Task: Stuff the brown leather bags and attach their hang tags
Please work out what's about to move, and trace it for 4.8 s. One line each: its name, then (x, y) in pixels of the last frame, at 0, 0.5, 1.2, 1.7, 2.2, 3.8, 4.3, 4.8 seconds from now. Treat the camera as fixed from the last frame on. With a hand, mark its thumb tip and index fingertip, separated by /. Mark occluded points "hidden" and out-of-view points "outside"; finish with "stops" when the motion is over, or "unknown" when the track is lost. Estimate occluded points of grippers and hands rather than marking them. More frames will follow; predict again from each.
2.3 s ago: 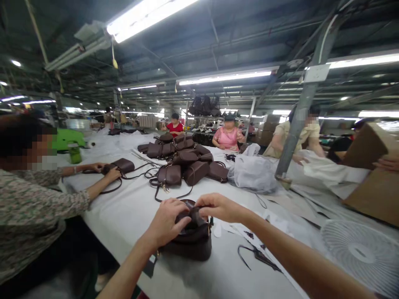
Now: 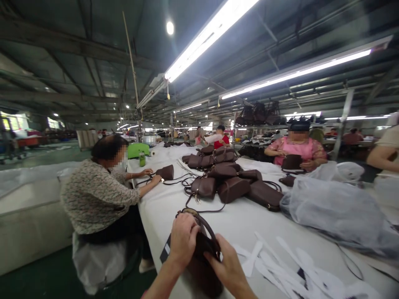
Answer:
brown leather bag: (201, 256) (219, 255) (218, 263) (221, 258) (218, 254) (217, 245) (222, 244) (226, 255)
left hand: (194, 226)/(196, 232) (204, 235)/(204, 239) (209, 278)/(218, 259) (214, 274)/(222, 260) (222, 276)/(230, 264) (213, 257)/(225, 249) (213, 251)/(223, 246) (219, 256)/(225, 244)
right hand: (209, 251)/(213, 251) (244, 254)/(237, 245) (248, 245)/(236, 232) (232, 234)/(234, 248) (237, 237)/(239, 244) (230, 247)/(225, 245) (228, 227)/(227, 231) (239, 237)/(237, 241)

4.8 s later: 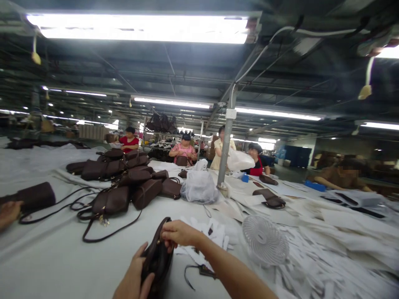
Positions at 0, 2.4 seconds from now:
brown leather bag: (157, 262) (161, 277)
left hand: (150, 270)/(154, 252) (145, 258)/(142, 264)
right hand: (166, 236)/(165, 241) (150, 266)/(147, 250)

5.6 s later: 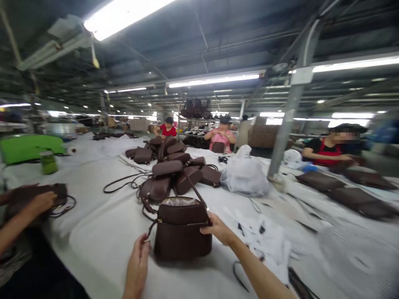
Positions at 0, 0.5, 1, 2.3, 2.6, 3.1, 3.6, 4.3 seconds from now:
brown leather bag: (183, 233) (181, 271) hidden outside (174, 297) stops
black hang tag: hidden (312, 291) (310, 295) outside outside outside outside (146, 297)
right hand: (199, 233)/(194, 215) (220, 282)/(214, 263) (325, 293)/(319, 296) (155, 276)/(158, 286) (152, 254)/(156, 259) (154, 243)/(156, 248) (154, 242)/(157, 247) (148, 247)/(154, 251)

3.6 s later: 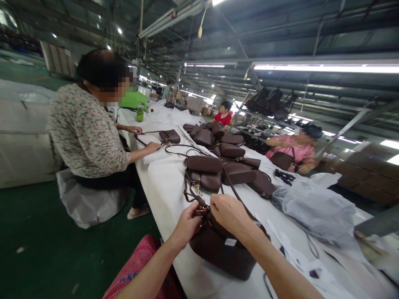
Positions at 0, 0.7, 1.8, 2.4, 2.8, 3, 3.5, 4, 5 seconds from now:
brown leather bag: (223, 247) (223, 246) (225, 246) (226, 245) (228, 245) (226, 245) (225, 242) (228, 233) (232, 237)
black hang tag: (229, 242) (226, 233) (227, 229) (225, 227) (215, 241) (213, 243) hidden hidden (178, 229)
left hand: (203, 221)/(208, 207) (203, 218)/(211, 204) (196, 206)/(195, 199) (200, 205)/(197, 209) (192, 199)/(190, 206) (187, 197)/(186, 204) (191, 201)/(191, 195) (188, 200)/(186, 199) (164, 212)/(163, 212)
right hand: (215, 202)/(214, 207) (210, 202)/(210, 208) (201, 203)/(200, 207) (204, 200)/(201, 202) (227, 226)/(209, 229) (224, 236)/(211, 236) (206, 202)/(198, 201) (198, 203)/(196, 205) (230, 226)/(224, 195)

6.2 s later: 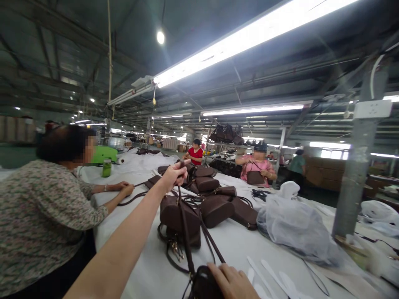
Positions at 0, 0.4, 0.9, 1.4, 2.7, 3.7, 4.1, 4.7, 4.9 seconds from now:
brown leather bag: (212, 287) (216, 283) outside outside outside outside outside outside outside
left hand: (185, 171)/(185, 170) (183, 196)/(182, 194) (250, 192)/(246, 180) (214, 257)/(204, 256) (238, 254)/(229, 257) (204, 225)/(211, 236) (183, 208)/(181, 219) (238, 264)/(231, 258) (210, 224)/(207, 232)
right hand: (218, 291)/(205, 265) (214, 294)/(206, 259) (256, 190)/(247, 197) (387, 274)/(398, 288) (283, 270)/(287, 291) (264, 298)/outside (285, 294)/outside (263, 265)/(269, 286) (273, 269)/(281, 295)

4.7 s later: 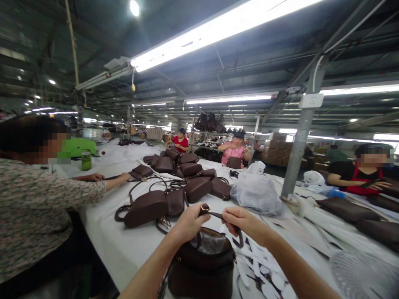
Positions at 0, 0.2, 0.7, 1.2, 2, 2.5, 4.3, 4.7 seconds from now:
brown leather bag: (203, 266) (203, 265) (204, 269) (203, 266) (208, 269) (206, 266) (207, 251) (205, 268)
white paper strip: hidden hidden hidden hidden hidden hidden (267, 280) (241, 266)
left hand: (209, 216)/(204, 214) (189, 194)/(187, 201) (200, 198)/(200, 209) (169, 182)/(167, 193) (224, 225)/(225, 213) (214, 233)/(214, 228) (205, 217)/(203, 219) (204, 215)/(202, 221)
right hand: (223, 212)/(227, 225) (230, 215)/(235, 230) (199, 221)/(209, 233) (230, 219)/(240, 233) (216, 219)/(209, 199) (217, 218)/(219, 215) outside (235, 259)/(236, 253)

